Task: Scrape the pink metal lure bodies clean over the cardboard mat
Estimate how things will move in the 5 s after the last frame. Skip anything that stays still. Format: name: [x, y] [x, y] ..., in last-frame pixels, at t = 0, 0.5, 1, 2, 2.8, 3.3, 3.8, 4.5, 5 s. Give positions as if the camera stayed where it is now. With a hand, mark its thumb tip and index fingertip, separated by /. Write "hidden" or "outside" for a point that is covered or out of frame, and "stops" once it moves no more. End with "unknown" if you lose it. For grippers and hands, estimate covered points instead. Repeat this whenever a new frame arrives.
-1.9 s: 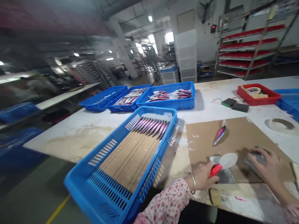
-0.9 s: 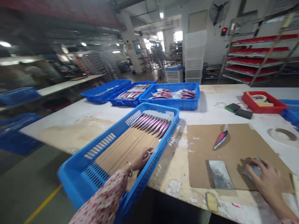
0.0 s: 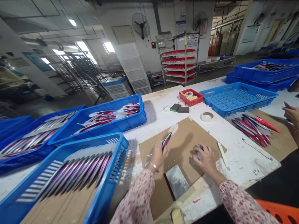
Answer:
pink fishing lure with clear lip: [166, 141] [173, 193] [176, 193] hidden [175, 194] [174, 193] [170, 194] [169, 189] [169, 188]
gray sanding sponge: [199, 153] [192, 156] [186, 157] [184, 156] [182, 177] [182, 156] [190, 152] [180, 162] [173, 166]
left hand: [165, 147]/[166, 144] [171, 205]/[170, 196] [174, 205]/[172, 197] unknown
right hand: [195, 155]/[194, 151] [189, 154]/[188, 150] [182, 162]/[181, 157] [181, 163]/[179, 159] [178, 168]/[177, 164] [179, 164]/[178, 160] [185, 151]/[183, 147] [174, 169]/[171, 164] [171, 171]/[168, 166]

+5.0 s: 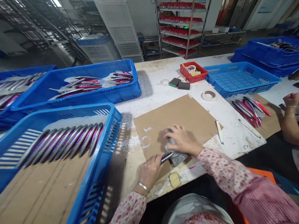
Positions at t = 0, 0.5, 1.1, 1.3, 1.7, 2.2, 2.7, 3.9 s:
pink fishing lure with clear lip: [165, 158] [166, 158] [165, 159] [166, 158] [166, 158] [163, 160] [165, 157] [173, 161]
gray sanding sponge: [170, 140] [169, 141] [164, 142] [180, 137] [181, 135] [160, 143] [169, 140] [186, 133]
left hand: [162, 162]/[160, 161] [161, 162]/[161, 160] [162, 161]/[161, 161] [162, 161]/[161, 160] [162, 161]/[160, 160] [162, 160]/[160, 160] [162, 160]/[159, 159] [173, 169]/[170, 161]
right hand: [169, 144]/[165, 140] [167, 145]/[164, 140] [166, 144]/[164, 139] [171, 141]/[169, 137] [172, 141]/[169, 137] [164, 146]/[162, 140] [166, 143]/[162, 134] [181, 138]/[181, 130]

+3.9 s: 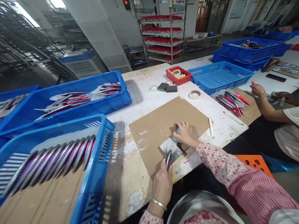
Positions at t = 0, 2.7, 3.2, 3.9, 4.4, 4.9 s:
gray sanding sponge: [178, 132] [178, 133] [173, 146] [180, 126] [176, 135] [164, 141]
left hand: [169, 167]/[166, 161] [171, 162]/[169, 153] [171, 162]/[170, 152] [172, 165]/[169, 154] [158, 160]/[167, 150] [160, 160]/[166, 152]
right hand: [174, 137]/[173, 130] [175, 137]/[173, 131] [171, 143]/[169, 137] [178, 127]/[177, 122] [172, 139]/[169, 134] [167, 141]/[163, 137]

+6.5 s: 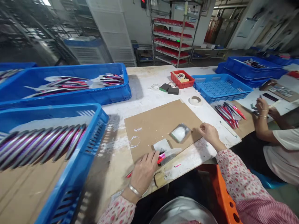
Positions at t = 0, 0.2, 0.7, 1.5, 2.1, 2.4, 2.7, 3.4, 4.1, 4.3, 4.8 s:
pink fishing lure with clear lip: [159, 159] [161, 158] [166, 153] [162, 159] [164, 160] [164, 160] [164, 161] [165, 160] [165, 160] [165, 160] [160, 158]
cream-handled scraper knife: [204, 126] [210, 131] [203, 135] [200, 133] [182, 135] [182, 135] [180, 135] [179, 135] [177, 136] [188, 130] [196, 131]
left hand: [150, 162]/[158, 153] [155, 159]/[161, 150] [173, 156]/[170, 156] [158, 161]/[160, 156] [157, 156]/[160, 157] [157, 157]/[160, 157] [157, 157]/[160, 158] [157, 157]/[160, 158] [157, 157]/[160, 158] [156, 158]/[160, 158] [158, 160]/[156, 156]
right hand: [197, 129]/[199, 129] [203, 136]/[205, 134] [189, 138]/[188, 133] [187, 136]/[185, 137] [172, 148]/[173, 152] [172, 150]/[172, 152] [171, 149]/[174, 153] [171, 149]/[175, 152] [170, 149]/[174, 152] [181, 138]/[181, 143] [181, 136]/[185, 127]

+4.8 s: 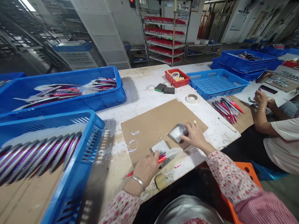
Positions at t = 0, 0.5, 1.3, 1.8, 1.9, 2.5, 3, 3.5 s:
gray sanding sponge: [179, 133] [178, 135] [163, 142] [174, 140] [164, 143] [173, 139] [161, 141] [170, 131]
right hand: [180, 136]/[183, 126] [177, 145]/[175, 134] [164, 146]/[164, 142] [167, 146]/[166, 144] [166, 146]/[165, 142] [168, 143]/[167, 142] [163, 143]/[162, 141] [166, 135]/[166, 133]

